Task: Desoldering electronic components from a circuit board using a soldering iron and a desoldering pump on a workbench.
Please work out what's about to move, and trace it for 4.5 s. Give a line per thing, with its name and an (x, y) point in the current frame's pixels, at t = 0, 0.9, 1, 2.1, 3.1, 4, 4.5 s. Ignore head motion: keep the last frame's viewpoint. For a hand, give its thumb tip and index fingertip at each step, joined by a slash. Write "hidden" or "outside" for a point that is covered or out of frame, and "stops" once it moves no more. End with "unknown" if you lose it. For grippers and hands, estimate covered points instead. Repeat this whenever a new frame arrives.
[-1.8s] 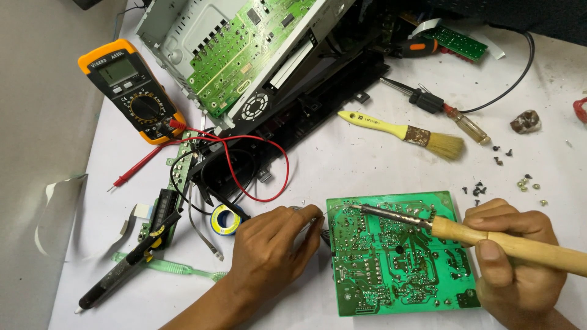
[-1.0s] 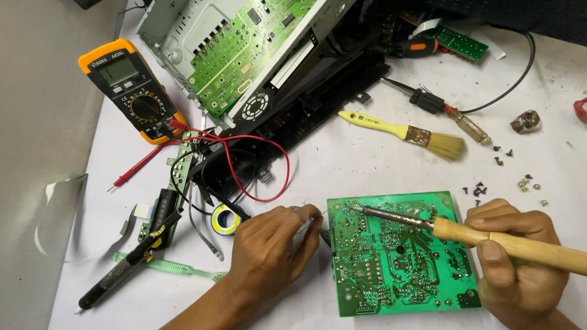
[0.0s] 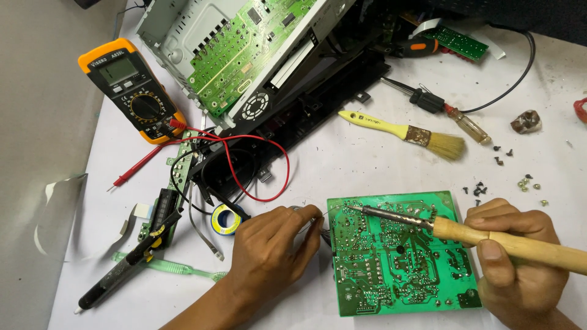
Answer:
wooden-handled soldering iron: (458, 232) (457, 232) (457, 232) (470, 229) (513, 222) (491, 197) (478, 192)
thin solder wire: (330, 211) (331, 211) (330, 211) (330, 212) (339, 262) (339, 262) (333, 255)
left hand: (319, 218)/(316, 217) (319, 219)/(316, 216) (319, 218)/(316, 217) (320, 220)/(317, 217) (328, 260)/(326, 256) (325, 274)/(330, 259) (318, 265)/(323, 246)
right hand: (486, 240)/(486, 226) (486, 241)/(485, 225) (488, 241)/(488, 226) (501, 234)/(499, 223) (561, 223)/(555, 219) (546, 200)/(513, 201) (531, 199)/(496, 196)

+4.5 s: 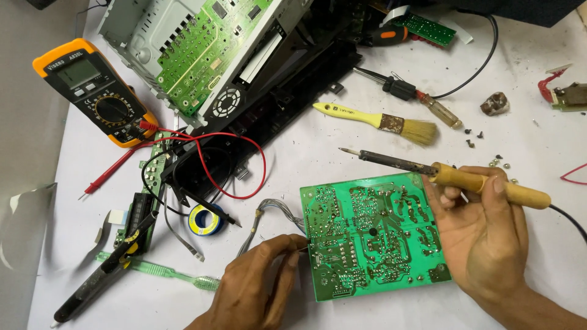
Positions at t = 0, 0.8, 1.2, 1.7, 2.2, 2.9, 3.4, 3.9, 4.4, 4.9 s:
wooden-handled soldering iron: (448, 176) (432, 174) (495, 178) (459, 196) (446, 199) (441, 199) (440, 200) (440, 201) (449, 199) (444, 201)
large bright green circuit board: (375, 236) (360, 228) stops
thin solder wire: (310, 248) (292, 234) (305, 205) (318, 186) (322, 181) (325, 182) stops
left hand: (295, 260)/(300, 240) (277, 239)/(279, 232) (290, 207)/(290, 201) (306, 190)/(303, 185) (309, 189)/(306, 181) (312, 189)/(309, 183) (313, 189)/(308, 182) (313, 189)/(310, 184) stops
right hand: (497, 180)/(465, 179) (477, 176)/(454, 176) (556, 177)/(533, 173) (498, 193)/(493, 191) (478, 200)/(469, 193) (469, 198)/(465, 193) (468, 199)/(464, 193) (468, 200)/(465, 196) (484, 197)/(475, 193) (478, 199)/(474, 194)

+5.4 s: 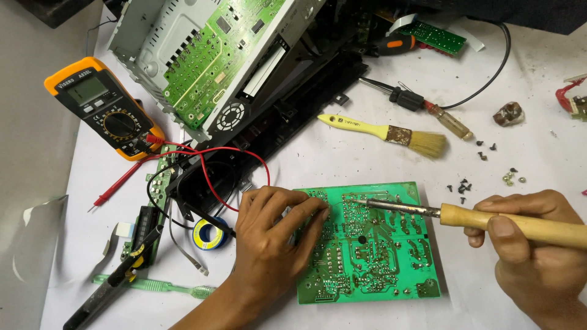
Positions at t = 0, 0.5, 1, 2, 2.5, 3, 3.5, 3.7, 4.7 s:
wooden-handled soldering iron: (459, 216) (461, 217) (460, 217) (458, 218) (457, 219) (457, 219) (460, 220) (466, 218) (499, 198)
left hand: (325, 207)/(321, 203) (325, 207)/(321, 205) (325, 206)/(321, 204) (327, 208)/(321, 203) (326, 208)/(322, 204) (327, 207)/(323, 205) (327, 207)/(321, 204) (321, 204)/(317, 202) (305, 222)/(306, 217)
right hand: (497, 213)/(489, 211) (502, 214)/(496, 208) (497, 217)/(493, 211) (495, 218)/(493, 212) (494, 218)/(494, 211) (494, 219)/(493, 212) (499, 219)/(494, 212) (507, 217)/(499, 214) (573, 202)/(535, 196)

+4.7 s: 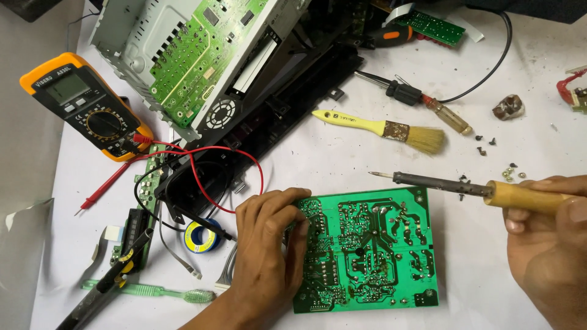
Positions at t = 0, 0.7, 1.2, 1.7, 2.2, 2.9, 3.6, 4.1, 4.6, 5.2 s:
wooden-handled soldering iron: (500, 194) (505, 197) (469, 217) (458, 225) stops
left hand: (300, 223)/(301, 219) (303, 226)/(302, 222) (305, 208)/(306, 202) (320, 210)/(316, 205) (322, 209)/(317, 206) (322, 209)/(316, 206) (322, 209)/(316, 207) (323, 209)/(317, 206) (324, 208)/(318, 206) (318, 208)/(314, 204)
right hand: (577, 199)/(537, 192) (582, 207)/(543, 195) (518, 218)/(509, 207) (498, 232)/(490, 223) (492, 236)/(479, 221) (492, 236)/(487, 225) (499, 229)/(492, 222) (495, 233)/(487, 220) stops

